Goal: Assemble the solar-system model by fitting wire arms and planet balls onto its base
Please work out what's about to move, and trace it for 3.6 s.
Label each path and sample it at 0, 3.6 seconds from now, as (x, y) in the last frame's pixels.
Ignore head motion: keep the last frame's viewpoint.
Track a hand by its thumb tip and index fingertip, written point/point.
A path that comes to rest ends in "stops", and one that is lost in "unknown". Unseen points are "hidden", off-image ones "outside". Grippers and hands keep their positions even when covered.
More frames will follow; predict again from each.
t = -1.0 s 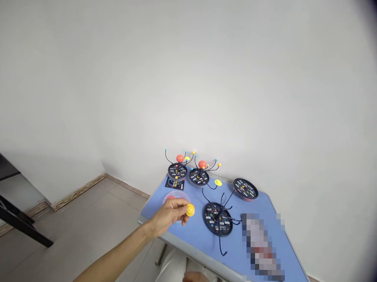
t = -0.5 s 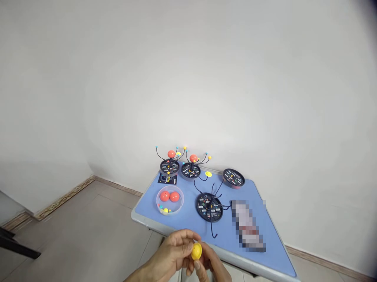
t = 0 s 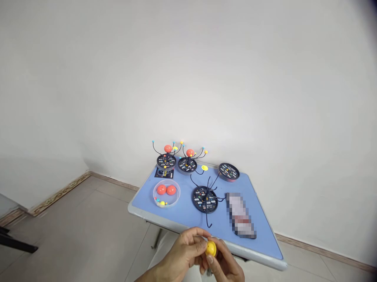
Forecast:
yellow planet ball: (211, 248) (225, 227)
left hand: (208, 240)/(212, 239) (175, 192)/(178, 188)
right hand: (212, 254)/(208, 240) (227, 225)/(222, 221)

